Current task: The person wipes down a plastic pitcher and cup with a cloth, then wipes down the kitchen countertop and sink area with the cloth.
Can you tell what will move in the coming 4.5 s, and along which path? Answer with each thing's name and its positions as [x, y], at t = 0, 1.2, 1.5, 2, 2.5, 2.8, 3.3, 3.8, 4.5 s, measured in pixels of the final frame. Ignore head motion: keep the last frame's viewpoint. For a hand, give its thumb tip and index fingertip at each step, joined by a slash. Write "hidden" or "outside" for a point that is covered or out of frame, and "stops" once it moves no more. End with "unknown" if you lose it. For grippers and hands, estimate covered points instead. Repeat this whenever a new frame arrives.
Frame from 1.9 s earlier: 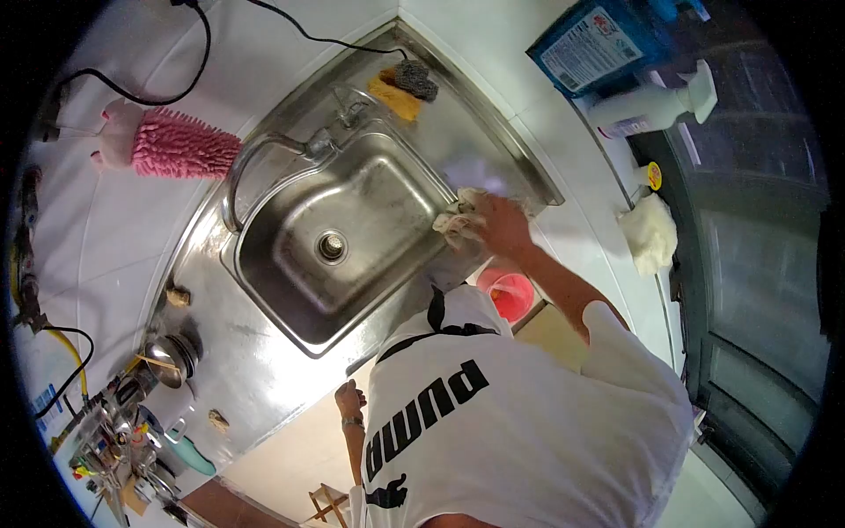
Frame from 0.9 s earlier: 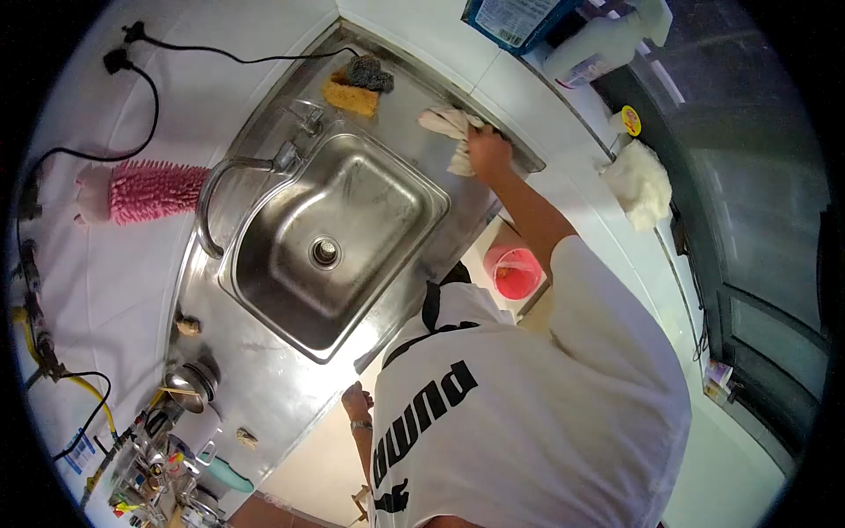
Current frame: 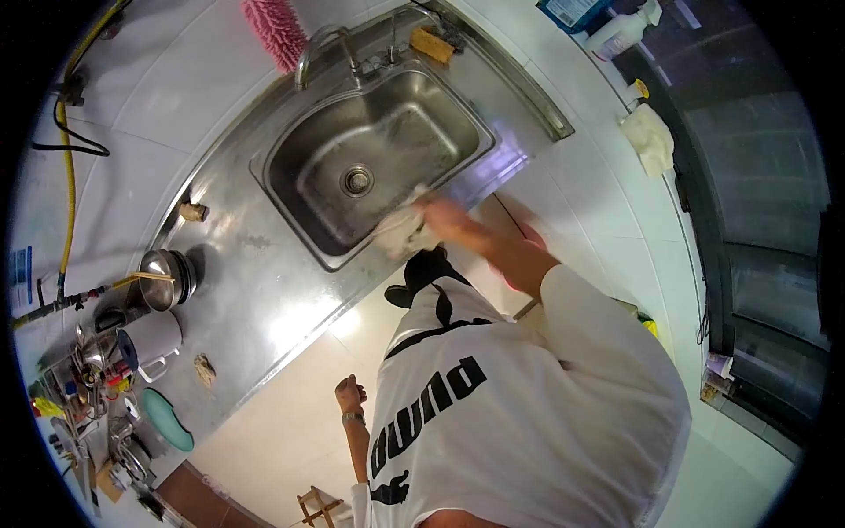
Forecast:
beige cleaning cloth: [405, 228] [452, 167] [400, 71] [384, 65] [380, 66] [383, 69] [352, 105] [337, 80] [312, 102]
left hand: [352, 375]/[357, 382] [346, 353]/[351, 361] [329, 343]/[335, 349] [332, 340]/[338, 347] [324, 326]/[331, 334] [325, 330]/[331, 338] [337, 347]/[345, 352] [335, 353]/[342, 359] [335, 354]/[343, 359]
right hand: [425, 216]/[416, 206] [459, 140]/[460, 140] [402, 71]/[406, 60] [372, 41]/[373, 52] [365, 44]/[366, 51] [387, 47]/[381, 58] [354, 95]/[358, 88] [317, 103]/[329, 73] [311, 116]/[317, 99]

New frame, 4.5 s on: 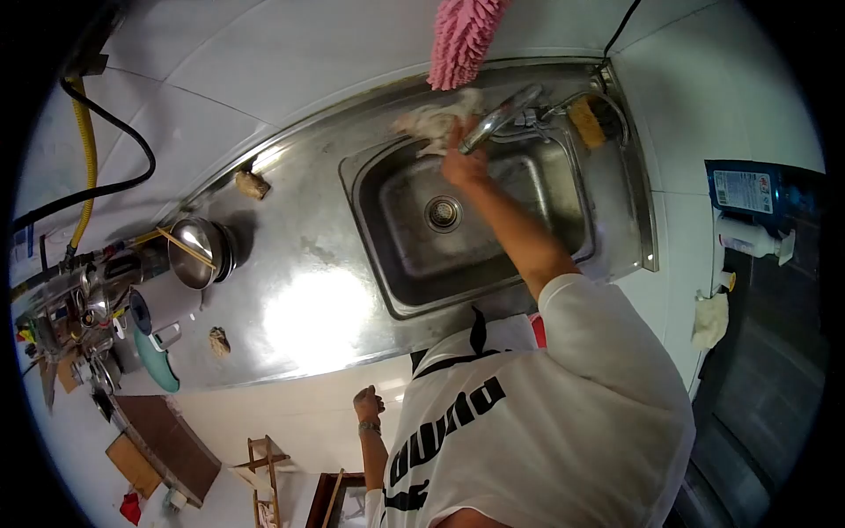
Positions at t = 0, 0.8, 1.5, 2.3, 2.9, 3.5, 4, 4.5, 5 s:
beige cleaning cloth: [440, 121] [419, 128] [358, 170] [391, 155] [424, 108] [385, 102] [308, 141] [357, 120] [314, 154]
left hand: [370, 386]/[376, 391] [377, 384]/[382, 390] [370, 383]/[375, 389] [374, 388]/[380, 392] [371, 388]/[377, 391] [370, 389]/[376, 392] [384, 409]/[390, 413] [372, 398]/[378, 402] [375, 400]/[381, 402]
right hand: [439, 149]/[450, 126] [398, 172]/[425, 136] [379, 199]/[371, 169] [409, 165]/[405, 152] [426, 85]/[436, 76] [396, 107]/[392, 88] [286, 172]/[269, 149] [355, 142]/[349, 129] [308, 200]/[300, 186]

